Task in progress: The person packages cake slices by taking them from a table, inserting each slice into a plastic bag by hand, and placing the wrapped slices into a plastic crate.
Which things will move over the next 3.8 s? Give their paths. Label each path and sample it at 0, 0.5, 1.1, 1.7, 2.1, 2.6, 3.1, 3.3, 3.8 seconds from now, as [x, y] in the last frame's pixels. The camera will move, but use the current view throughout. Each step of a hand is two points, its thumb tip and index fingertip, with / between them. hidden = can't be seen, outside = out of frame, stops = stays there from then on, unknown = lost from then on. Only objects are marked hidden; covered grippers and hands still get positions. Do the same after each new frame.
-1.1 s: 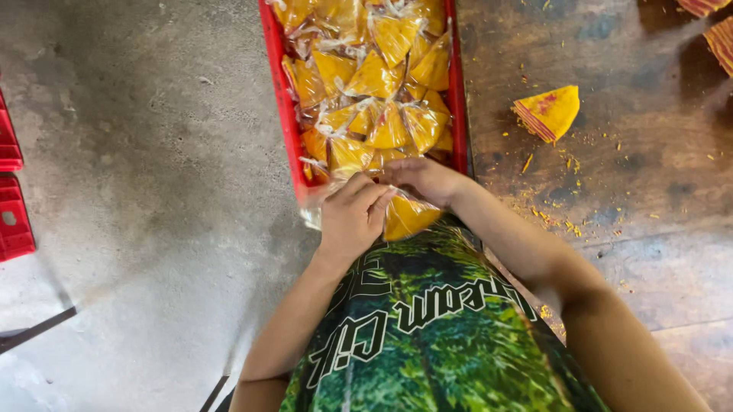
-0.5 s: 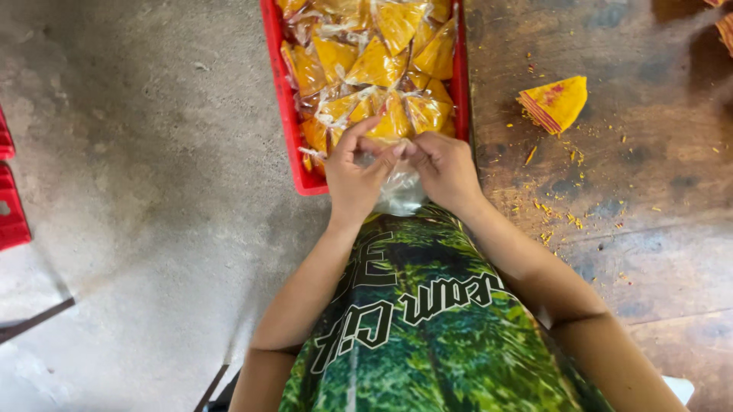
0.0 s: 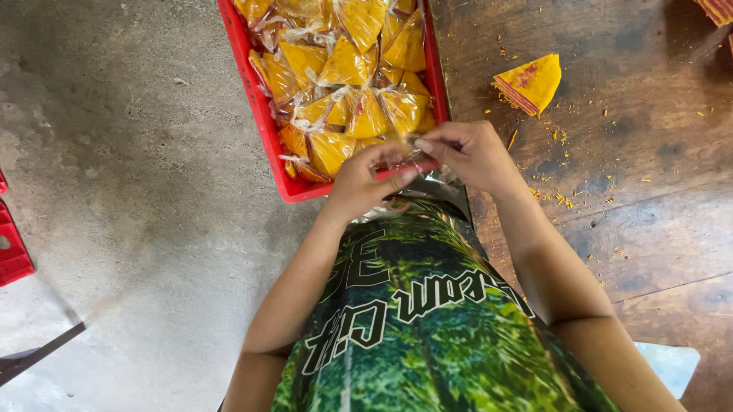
clear plastic bag: [407, 169] [392, 155] [372, 158] [411, 175] [400, 169] [409, 177] [412, 133] [394, 201] [392, 179]
yellow cake slice: [531, 80] [531, 80] [531, 80] [482, 88] [401, 154] [414, 200] [415, 119] [392, 210] [396, 192]
left hand: [406, 166]/[397, 153] [380, 160]/[365, 164] [356, 170]/[359, 137] [400, 170]/[400, 136] [386, 156]/[394, 120] [391, 189]/[397, 143] [389, 166]/[392, 179] [374, 169]/[376, 183] [386, 175]/[380, 122]
right hand: [424, 144]/[423, 141] [415, 145]/[416, 146] [489, 103]/[512, 61] [501, 83]/[490, 67] [400, 170]/[401, 150] [416, 157]/[411, 143] [428, 164]/[419, 166] [423, 166]/[414, 171] [388, 156]/[390, 153]

